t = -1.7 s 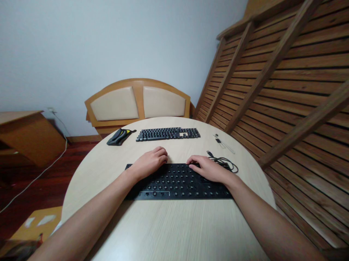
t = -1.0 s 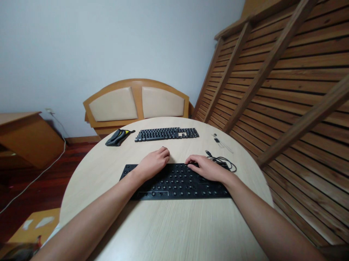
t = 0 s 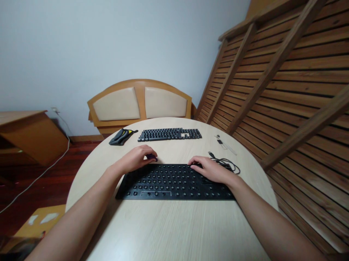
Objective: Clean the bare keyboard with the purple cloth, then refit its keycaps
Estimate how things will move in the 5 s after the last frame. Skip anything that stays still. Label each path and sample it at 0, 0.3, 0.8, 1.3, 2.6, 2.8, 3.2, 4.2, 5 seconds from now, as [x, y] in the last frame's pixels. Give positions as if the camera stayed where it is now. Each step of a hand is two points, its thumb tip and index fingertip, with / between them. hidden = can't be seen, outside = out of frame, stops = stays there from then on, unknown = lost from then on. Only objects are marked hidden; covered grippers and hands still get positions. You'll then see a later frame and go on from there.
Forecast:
purple cloth: [151, 157] [151, 162] [154, 161] [160, 165] hidden hidden hidden [173, 181] [169, 173]
left hand: [156, 159]/[157, 159] [155, 165]/[157, 164] [155, 162]/[158, 162] [161, 166]/[165, 164] [171, 168]/[174, 168] [170, 166]/[172, 166] [170, 167]/[172, 167] [174, 182]/[177, 182] [174, 177]/[176, 175]

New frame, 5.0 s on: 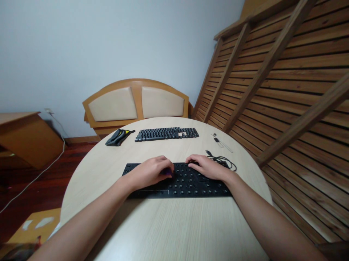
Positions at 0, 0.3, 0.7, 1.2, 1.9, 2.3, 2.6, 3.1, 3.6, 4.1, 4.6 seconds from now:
left hand: [172, 175]/[173, 174] [167, 167]/[173, 169] [168, 167]/[171, 170] [170, 167]/[171, 170] [173, 169]/[173, 171] [171, 170]/[173, 172] [173, 170]/[173, 173] [174, 170]/[174, 173] [175, 173]/[174, 175] [172, 173]/[174, 176] [175, 174]/[175, 178]

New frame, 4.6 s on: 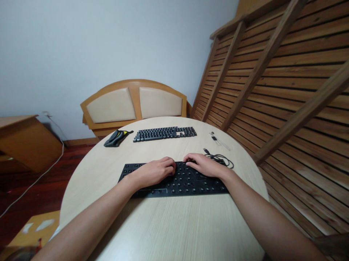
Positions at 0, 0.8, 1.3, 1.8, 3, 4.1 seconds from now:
purple cloth: [170, 174] [171, 177] [173, 180] [176, 186] [164, 176] [172, 167]
left hand: [173, 173]/[173, 177] [174, 177]/[175, 180] [175, 181]/[176, 183] [179, 187]/[179, 189] [168, 177]/[169, 180] [175, 168]/[174, 169]

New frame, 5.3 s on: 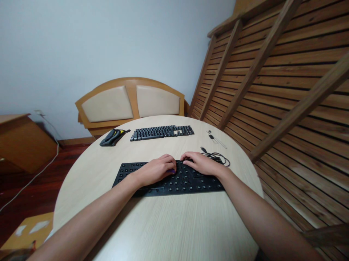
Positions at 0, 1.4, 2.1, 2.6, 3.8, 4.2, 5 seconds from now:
purple cloth: [172, 171] [178, 184] [175, 188] [160, 170] [154, 164] [155, 167] [157, 172]
left hand: [175, 172]/[175, 174] [182, 186]/[184, 189] [182, 195]/[185, 197] [165, 172]/[167, 172] [155, 162]/[156, 165] [157, 166]/[159, 170] [160, 171]/[161, 175]

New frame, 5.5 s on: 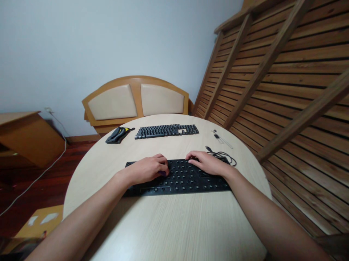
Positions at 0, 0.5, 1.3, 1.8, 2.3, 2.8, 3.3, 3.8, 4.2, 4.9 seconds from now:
purple cloth: [163, 173] [164, 178] [165, 179] [166, 183] [168, 188] [155, 159] [151, 160] [153, 165] [155, 167] [154, 169]
left hand: [166, 174]/[168, 177] [168, 178]/[170, 184] [168, 180]/[171, 186] [169, 183]/[173, 189] [170, 188]/[174, 195] [159, 161]/[161, 163] [153, 160]/[156, 163] [154, 165]/[157, 169] [156, 166]/[160, 171] [155, 168]/[159, 170]

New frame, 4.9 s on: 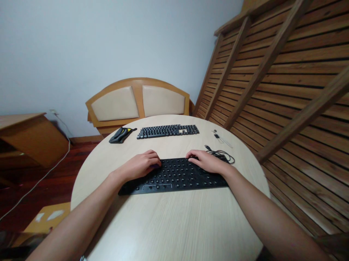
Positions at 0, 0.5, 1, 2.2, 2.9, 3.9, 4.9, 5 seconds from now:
purple cloth: [155, 167] [157, 168] [158, 171] [150, 158] [152, 161] [160, 174] [164, 185] [164, 184]
left hand: [156, 166]/[160, 168] [160, 167]/[162, 170] [162, 172]/[165, 175] [153, 160]/[156, 160] [156, 163]/[158, 164] [164, 175]/[166, 178] [169, 187]/[170, 188] [171, 189]/[171, 191]

